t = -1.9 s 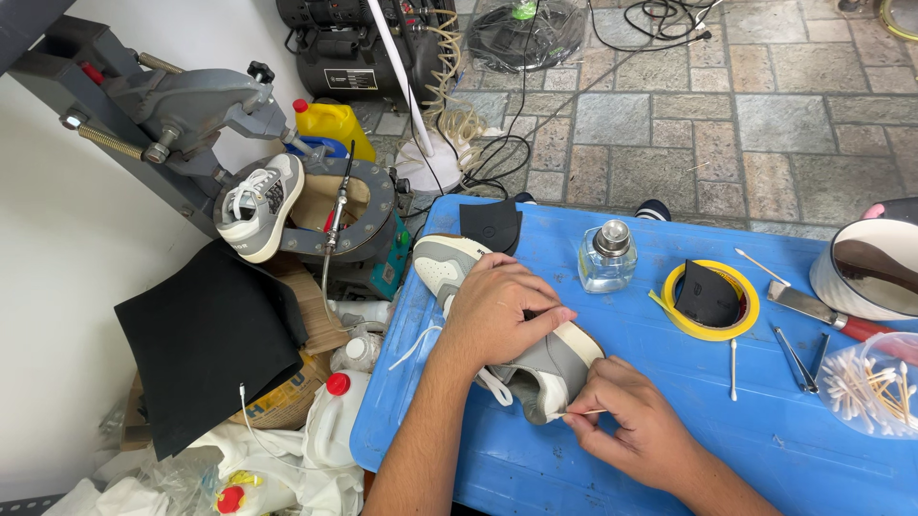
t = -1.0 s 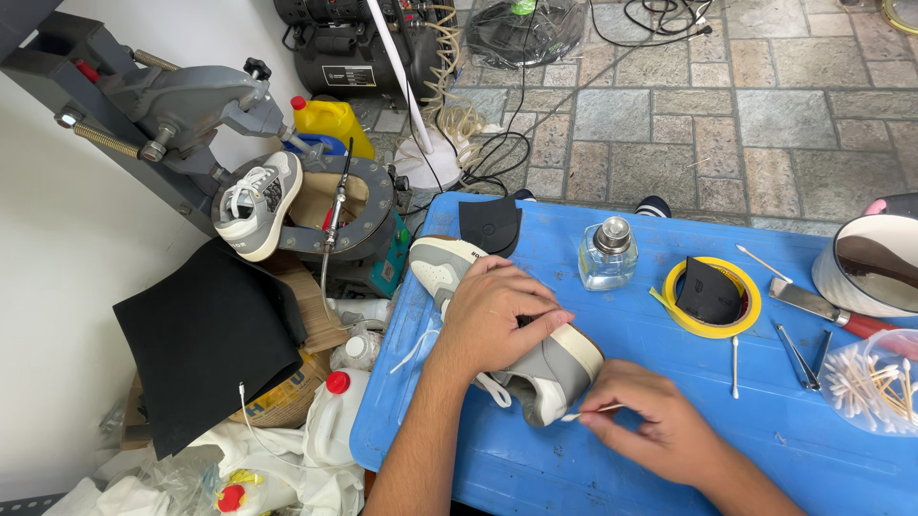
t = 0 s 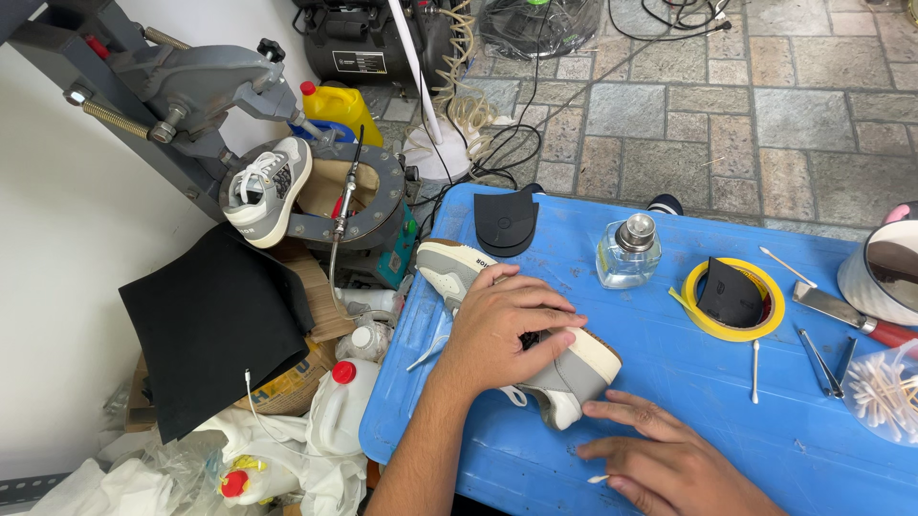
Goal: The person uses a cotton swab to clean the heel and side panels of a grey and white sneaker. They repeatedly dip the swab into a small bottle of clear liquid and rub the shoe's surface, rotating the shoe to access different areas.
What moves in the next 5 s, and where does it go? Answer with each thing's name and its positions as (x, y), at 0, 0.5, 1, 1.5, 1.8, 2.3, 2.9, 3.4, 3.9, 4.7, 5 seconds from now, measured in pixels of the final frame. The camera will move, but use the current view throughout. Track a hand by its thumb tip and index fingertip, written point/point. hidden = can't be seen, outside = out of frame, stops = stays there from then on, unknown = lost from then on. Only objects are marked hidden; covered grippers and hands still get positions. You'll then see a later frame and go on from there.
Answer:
grey and white sneaker: (518, 330) (516, 331) (523, 311) (527, 309) (524, 310) (517, 312) (526, 314) (523, 328) (521, 340) stops
wooden cotton swab: (602, 479) (651, 397) (634, 384) (649, 387) (650, 391) (655, 424) (633, 446) (644, 396) (629, 405) (716, 333) (765, 279)
left hand: (573, 338)/(579, 325) (522, 395)/(553, 349) (551, 319)/(572, 307) (564, 411)/(539, 339) (566, 415)/(525, 337) (560, 410)/(498, 347) (567, 409)/(521, 351) (539, 443)/(583, 349) (548, 369)/(578, 331) (562, 349)/(581, 336) (578, 346)/(575, 338)
right hand: (605, 481)/(613, 476) (607, 427)/(644, 413) (564, 410)/(617, 385) (581, 398)/(630, 389) (581, 399)/(627, 392) (580, 419)/(629, 418) (601, 425)/(606, 428) (575, 422)/(623, 404) (581, 436)/(613, 412) (714, 356)/(720, 356) (743, 296)/(769, 279)

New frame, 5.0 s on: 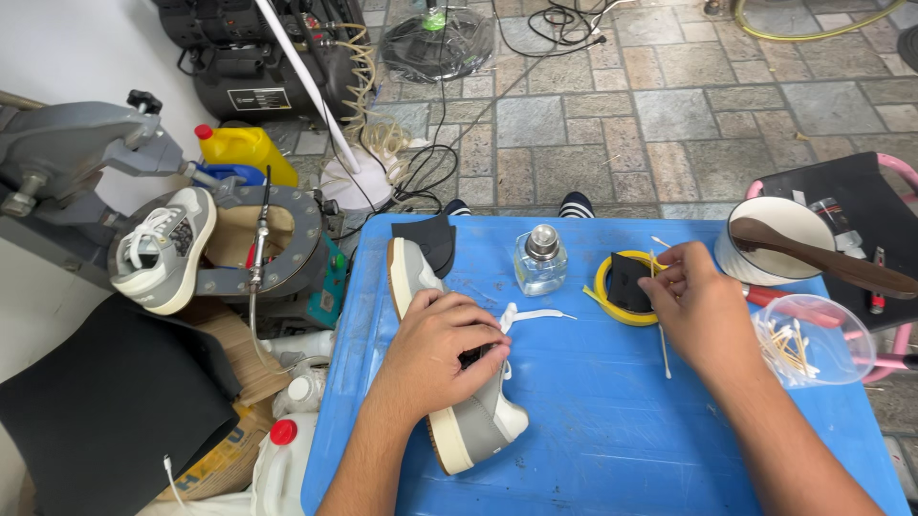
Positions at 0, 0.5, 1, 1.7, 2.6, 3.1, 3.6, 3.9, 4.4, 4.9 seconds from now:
wooden cotton swab: hidden hidden hidden hidden (652, 373) (641, 373) (636, 379) stops
left hand: (504, 354)/(501, 347) (504, 338)/(485, 325) (493, 312)/(480, 306) (555, 265)/(548, 223) (544, 259)/(544, 231) (546, 255)/(545, 231) stops
right hand: (646, 282)/(664, 263) (764, 328)/(769, 315) (764, 325)/(756, 323) (802, 317)/(808, 312) (644, 387)/(637, 364) (631, 385)/(632, 357) (629, 389)/(630, 361) stops

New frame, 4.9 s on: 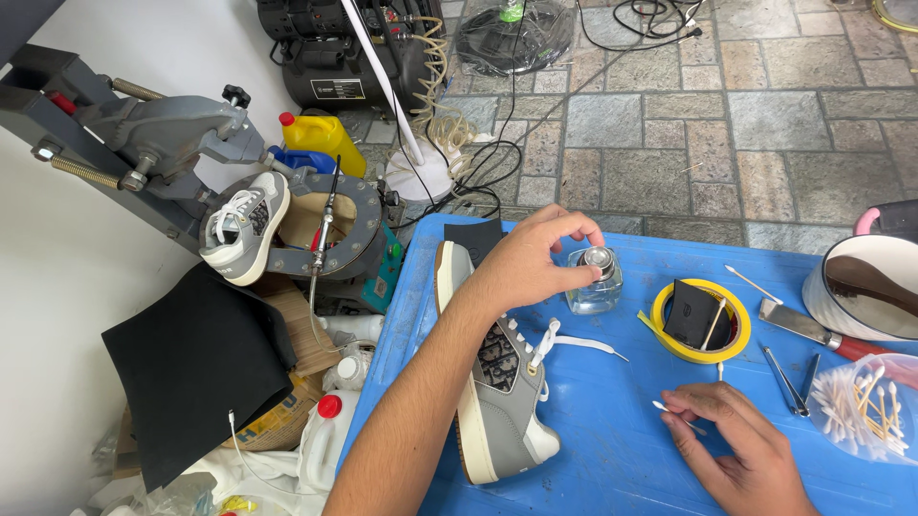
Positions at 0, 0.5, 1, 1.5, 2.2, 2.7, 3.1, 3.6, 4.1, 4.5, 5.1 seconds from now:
wooden cotton swab: (678, 417) (676, 417) (678, 417) (677, 397) (650, 284) (626, 262) (625, 260) (647, 335) (583, 423) (579, 416) (576, 415)
left hand: (600, 278)/(599, 244) (598, 277)/(597, 242) (539, 250)/(561, 229) (526, 257)/(545, 242) (544, 264)/(551, 241) (426, 262)/(435, 266) (408, 281)/(401, 291) (399, 268)/(388, 297) (520, 283)/(500, 283) (551, 298)/(532, 297) (551, 301)/(533, 299)
right hand: (669, 428)/(672, 398) (666, 426)/(669, 398) (668, 426)/(668, 398) (674, 408)/(678, 385) (648, 296)/(649, 277) (619, 268)/(622, 258) (621, 266)/(626, 254) (644, 342)/(638, 337) (581, 430)/(575, 425) (576, 427)/(571, 416) (573, 427)/(567, 416)

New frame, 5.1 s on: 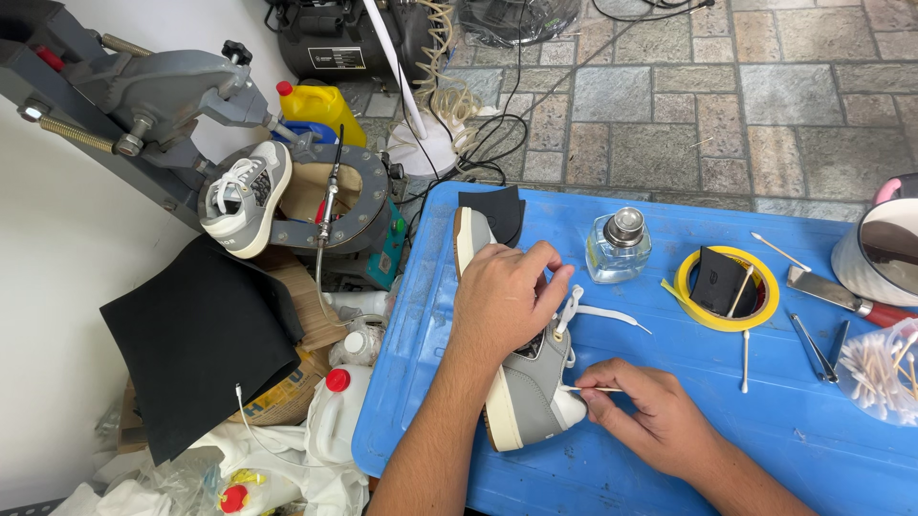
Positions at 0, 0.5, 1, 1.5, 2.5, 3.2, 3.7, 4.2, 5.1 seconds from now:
wooden cotton swab: (592, 388) (594, 398) (590, 393) (593, 394) (675, 230) (631, 352) (590, 385) stops
right hand: (590, 400)/(583, 390) (590, 410)/(585, 398) (588, 405)/(583, 390) (589, 408)/(587, 396) (669, 235)/(678, 226) (632, 356)/(626, 349) (590, 397)/(584, 386) stops

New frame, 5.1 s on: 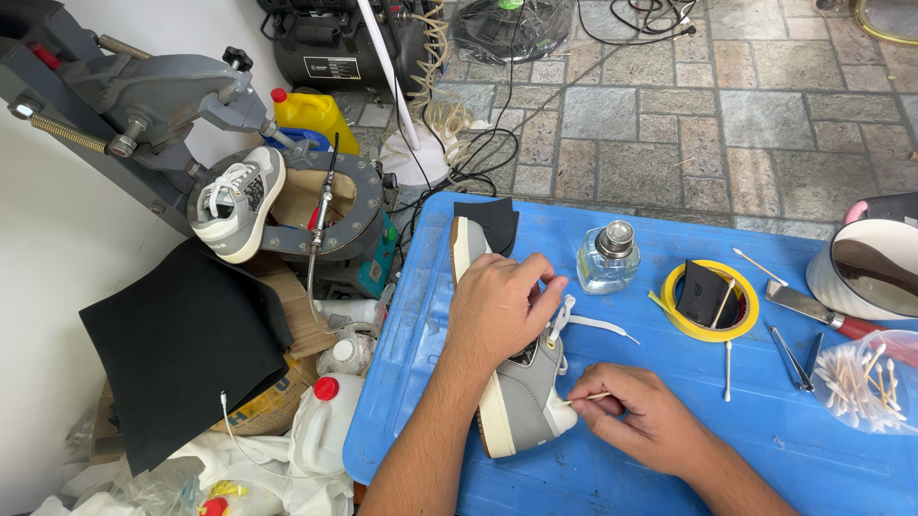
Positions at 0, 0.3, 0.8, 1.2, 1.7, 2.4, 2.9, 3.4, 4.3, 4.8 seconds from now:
wooden cotton swab: (585, 398) (588, 397) (589, 403) (587, 403) (587, 409) (586, 408) (585, 402) (644, 332) (648, 316) (593, 394)
right hand: (581, 413)/(577, 403) (580, 411)/(585, 405) (581, 417)/(588, 410) (581, 415)/(588, 410) (580, 423)/(588, 414) (579, 423)/(586, 415) (579, 418)/(587, 413) (626, 338)/(624, 325) (652, 325)/(653, 320) (594, 403)/(590, 396)

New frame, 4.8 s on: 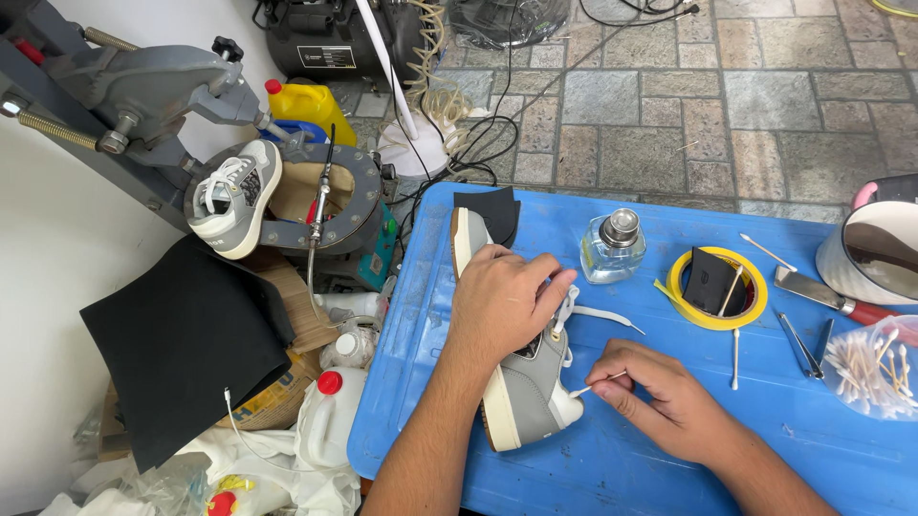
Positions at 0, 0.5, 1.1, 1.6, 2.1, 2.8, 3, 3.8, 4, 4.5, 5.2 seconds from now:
wooden cotton swab: (597, 384) (583, 384) (584, 385) (588, 388) (602, 393) (600, 397) (600, 395) (600, 396) (599, 395) (597, 404) (591, 399)
right hand: (598, 394)/(594, 387) (583, 392)/(580, 385) (586, 396)/(584, 389) (589, 399)/(589, 393) (601, 402)/(597, 396) (600, 409)/(598, 401) (599, 406)/(597, 399) (599, 407)/(598, 400) (600, 408)/(599, 400) (598, 414)/(598, 405) (592, 410)/(590, 401)

